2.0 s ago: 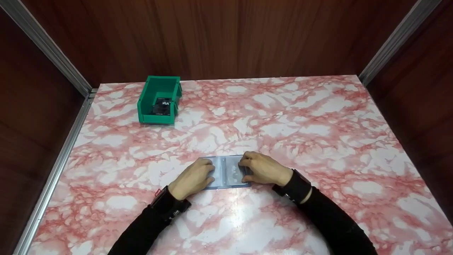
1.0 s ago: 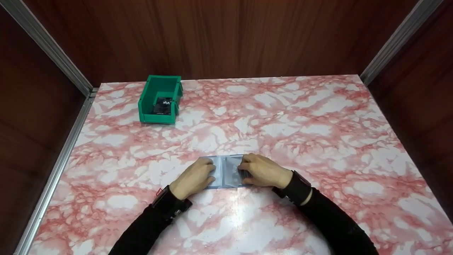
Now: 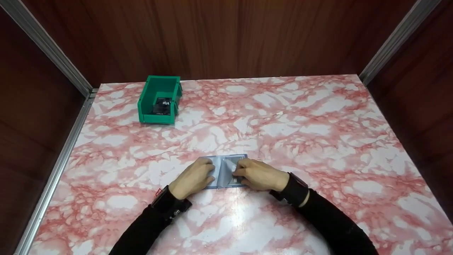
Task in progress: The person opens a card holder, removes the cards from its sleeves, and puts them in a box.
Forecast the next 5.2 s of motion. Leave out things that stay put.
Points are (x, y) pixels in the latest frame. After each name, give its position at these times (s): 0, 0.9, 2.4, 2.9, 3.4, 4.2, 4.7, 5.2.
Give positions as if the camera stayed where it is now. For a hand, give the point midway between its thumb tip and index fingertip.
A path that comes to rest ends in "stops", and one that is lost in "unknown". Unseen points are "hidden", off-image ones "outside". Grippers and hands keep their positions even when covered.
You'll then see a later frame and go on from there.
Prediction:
clear plastic card sleeve: (228, 171) (229, 168) (219, 170) (212, 170) stops
left hand: (216, 172) (233, 182) (217, 174) (205, 177) (203, 177) (204, 178) (221, 168) (230, 171)
right hand: (241, 176) (242, 176) (242, 167) (243, 168) stops

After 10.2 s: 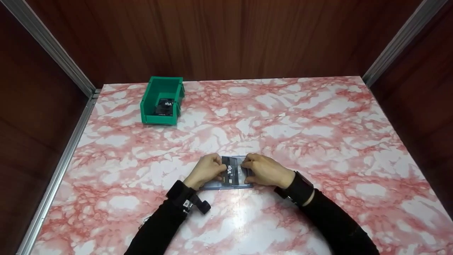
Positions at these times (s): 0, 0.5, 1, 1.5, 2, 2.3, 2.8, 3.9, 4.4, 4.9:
black VIP card: (230, 171) (228, 170) (224, 169) (221, 168) (211, 154) (200, 139) (176, 108) (155, 109) (156, 111) (158, 111)
left hand: (226, 166) (225, 165) (222, 163) (219, 162) (207, 150) (195, 135) (170, 107) (154, 108) stops

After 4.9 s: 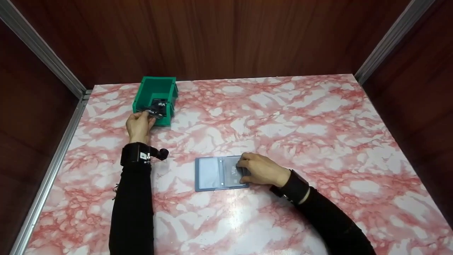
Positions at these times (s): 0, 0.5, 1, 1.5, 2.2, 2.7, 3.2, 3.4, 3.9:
left hand: (150, 110) (152, 110) (151, 111) (170, 117) (215, 157) (216, 173) stops

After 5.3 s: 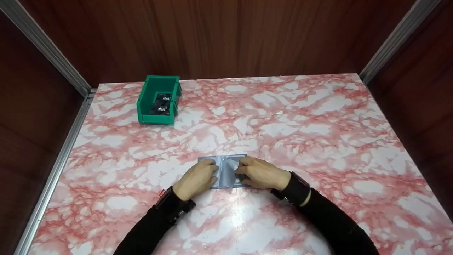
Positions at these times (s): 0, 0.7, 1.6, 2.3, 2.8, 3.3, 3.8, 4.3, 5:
clear plastic card sleeve: (231, 171) (230, 170) (231, 168) (230, 168) (229, 168) (220, 171) (214, 171) stops
left hand: (220, 173) (230, 174) (235, 179) (234, 178) (232, 177) (218, 177) (209, 180) (204, 181) (203, 181)
right hand: (243, 176) (243, 176) (243, 176) (243, 176) (242, 170) (245, 166) (244, 169) stops

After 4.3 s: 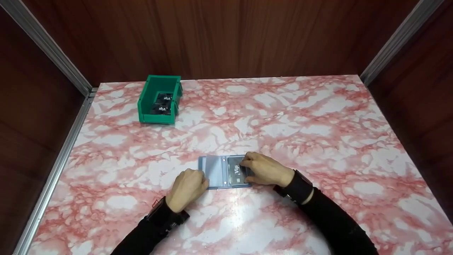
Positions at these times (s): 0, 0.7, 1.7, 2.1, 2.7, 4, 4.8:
left hand: (205, 181) (203, 181) (221, 166) (231, 167) (233, 169) (235, 168) (235, 164)

